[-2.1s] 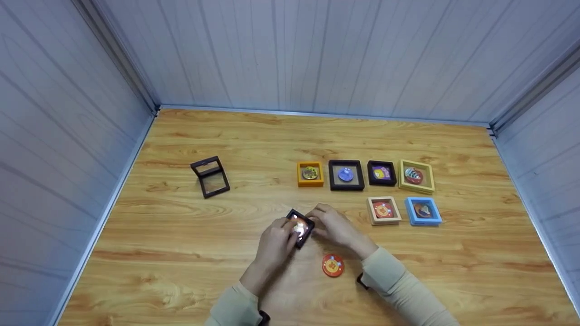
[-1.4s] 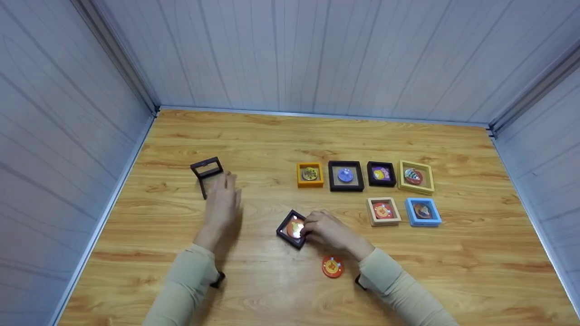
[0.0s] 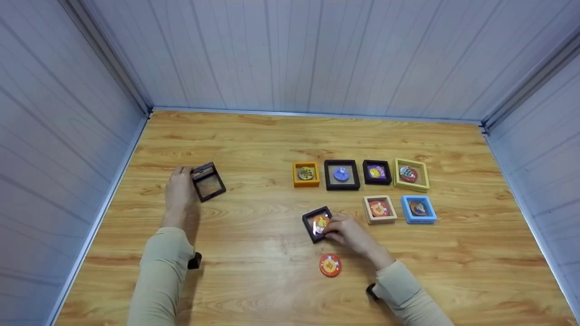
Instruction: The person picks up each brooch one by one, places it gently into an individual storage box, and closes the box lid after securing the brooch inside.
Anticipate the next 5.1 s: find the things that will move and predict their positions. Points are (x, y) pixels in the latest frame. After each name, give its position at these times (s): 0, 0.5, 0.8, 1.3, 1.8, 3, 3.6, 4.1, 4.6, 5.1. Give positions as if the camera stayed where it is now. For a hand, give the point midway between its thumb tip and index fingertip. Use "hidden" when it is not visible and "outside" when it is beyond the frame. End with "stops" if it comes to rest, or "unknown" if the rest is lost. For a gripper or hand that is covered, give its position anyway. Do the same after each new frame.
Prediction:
black display box with orange-yellow brooch: (319, 224) (327, 220) (331, 216) (337, 213) (341, 210) stops
black hinged display box: (208, 182) (219, 187) (231, 193) (250, 204) (268, 214) (288, 226) stops
round red brooch: (330, 264) (330, 264) (330, 264) (330, 264) (330, 264) (330, 264) (331, 265) (330, 265) (326, 264) (316, 250)
left hand: (187, 171) (201, 177) (212, 183) (234, 194) (252, 204) (276, 219) stops
right hand: (321, 233) (327, 230) (331, 226) (336, 222) (340, 219) (326, 259) (326, 266) (325, 264) (322, 264) (312, 249)

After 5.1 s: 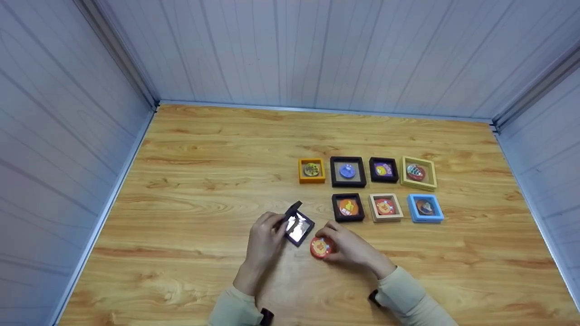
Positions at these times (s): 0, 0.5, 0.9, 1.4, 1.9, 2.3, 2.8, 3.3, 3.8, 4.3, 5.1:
round red brooch: (321, 247) (308, 234) (301, 229) (298, 227) (296, 226) (297, 227) (296, 227) (296, 227) (296, 227) (297, 224) hidden
left hand: (283, 217) (283, 218) (284, 218) (285, 218) (285, 218) (285, 218) (285, 219) (289, 222) (296, 231) (300, 236) unknown
right hand: (317, 246) (303, 234) (296, 228) (291, 224) (291, 224) (295, 224) (305, 222) stops

